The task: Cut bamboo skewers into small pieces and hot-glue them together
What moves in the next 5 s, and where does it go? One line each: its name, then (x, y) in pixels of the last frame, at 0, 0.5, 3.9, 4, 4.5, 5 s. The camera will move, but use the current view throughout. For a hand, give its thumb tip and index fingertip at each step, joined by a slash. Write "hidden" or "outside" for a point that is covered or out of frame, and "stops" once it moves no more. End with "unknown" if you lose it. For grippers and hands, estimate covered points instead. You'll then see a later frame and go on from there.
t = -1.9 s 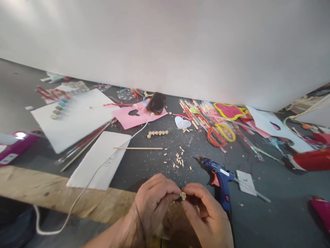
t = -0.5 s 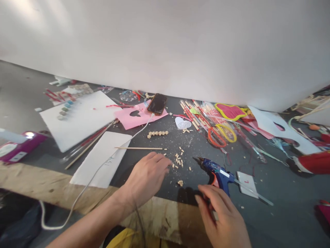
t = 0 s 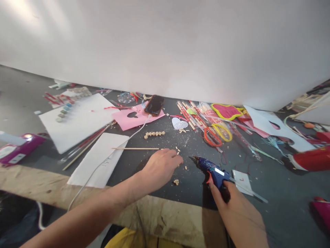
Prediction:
blue hot glue gun: (218, 176) (226, 175) (214, 186) (220, 177) (213, 169) (213, 169)
glued cluster of bamboo pieces: (176, 182) (176, 182) (176, 182) (176, 182) (176, 182) (170, 173)
left hand: (174, 162)/(179, 165) (176, 164)/(177, 166) (166, 172)/(168, 172) (166, 174)/(168, 174) (164, 177)/(167, 179) (163, 176)/(166, 178)
right hand: (212, 184)/(220, 186) (225, 186)/(227, 185) (219, 189)/(211, 191) (220, 183)/(215, 187) (205, 177)/(203, 171) (179, 177)/(171, 171)

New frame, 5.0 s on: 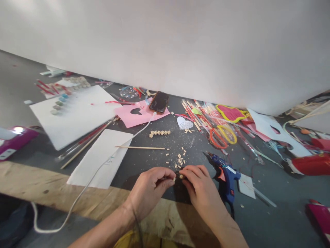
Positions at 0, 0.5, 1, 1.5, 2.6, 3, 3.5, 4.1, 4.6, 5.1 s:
glued cluster of bamboo pieces: (181, 176) (181, 183) (183, 183) (182, 186) (183, 186) (184, 189) (185, 193) (185, 198) (189, 197) (189, 198)
small cut bamboo piece: (174, 179) (175, 180) (176, 181) (177, 185) (180, 186) hidden hidden hidden hidden hidden
left hand: (172, 179)/(175, 181) (173, 180)/(176, 182) (173, 181)/(176, 184) (174, 185)/(179, 187) (177, 185)/(182, 189) (179, 188)/(184, 194) (184, 193)/(182, 179) (186, 195)/(182, 181) (187, 194)/(183, 179) (188, 194)/(181, 180)
right hand: (187, 179)/(179, 173) (187, 184)/(180, 176) (189, 183)/(181, 182) (185, 184)/(182, 188) (186, 187)/(184, 182) (187, 190)/(185, 185) (188, 198)/(188, 188) (187, 203)/(189, 190) (189, 199)/(188, 193) (189, 199)/(187, 195)

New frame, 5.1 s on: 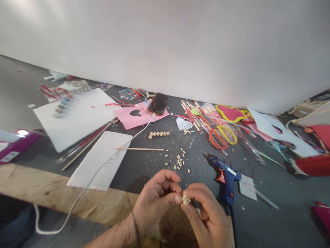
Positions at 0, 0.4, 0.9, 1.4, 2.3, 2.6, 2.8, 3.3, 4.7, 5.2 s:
left hand: (185, 196)/(178, 182) (183, 192)/(176, 178) (185, 190)/(178, 177) (186, 195)/(180, 177) stops
right hand: (187, 201)/(184, 197) (189, 198)/(184, 190) (188, 198)/(184, 190) (187, 201)/(186, 191) (188, 200)/(186, 189) (190, 201)/(185, 192) (188, 201)/(184, 195) (189, 201)/(184, 196) (188, 203)/(184, 190) (187, 203)/(182, 193)

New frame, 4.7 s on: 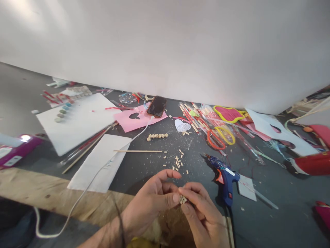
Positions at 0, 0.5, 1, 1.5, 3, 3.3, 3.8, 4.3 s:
right hand: (185, 203)/(180, 190) (184, 203)/(179, 193) (185, 201)/(180, 189) (183, 204)/(180, 191) (186, 202)/(184, 199) (183, 204)/(183, 190) (185, 204)/(179, 197) (185, 204)/(183, 201)

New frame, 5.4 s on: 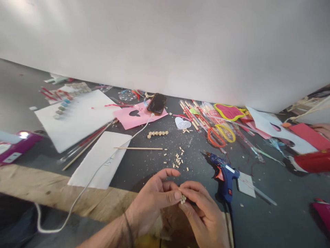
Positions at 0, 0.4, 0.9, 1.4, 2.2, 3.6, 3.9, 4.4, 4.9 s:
glued cluster of bamboo pieces: (183, 200) (182, 199) (184, 199) (184, 199) (182, 200) (183, 196) (182, 198) (183, 195) (185, 193)

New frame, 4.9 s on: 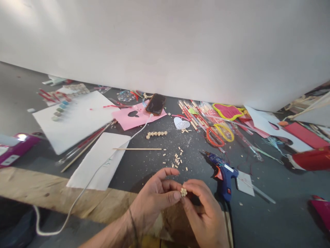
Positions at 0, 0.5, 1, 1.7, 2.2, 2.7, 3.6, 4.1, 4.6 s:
left hand: (185, 193)/(178, 172) (183, 188)/(177, 170) (183, 192)/(177, 172) (181, 191)/(176, 171) (183, 192)/(176, 171) (182, 191)/(175, 170) (183, 190)/(178, 170) (185, 195)/(177, 170) (178, 198)/(178, 175)
right hand: (186, 196)/(183, 191) (187, 196)/(180, 185) (186, 198)/(183, 193) (186, 197)/(182, 192) (187, 197)/(182, 192) (192, 196)/(186, 189) (187, 197)/(179, 188) (187, 198)/(177, 191) (185, 195)/(180, 188)

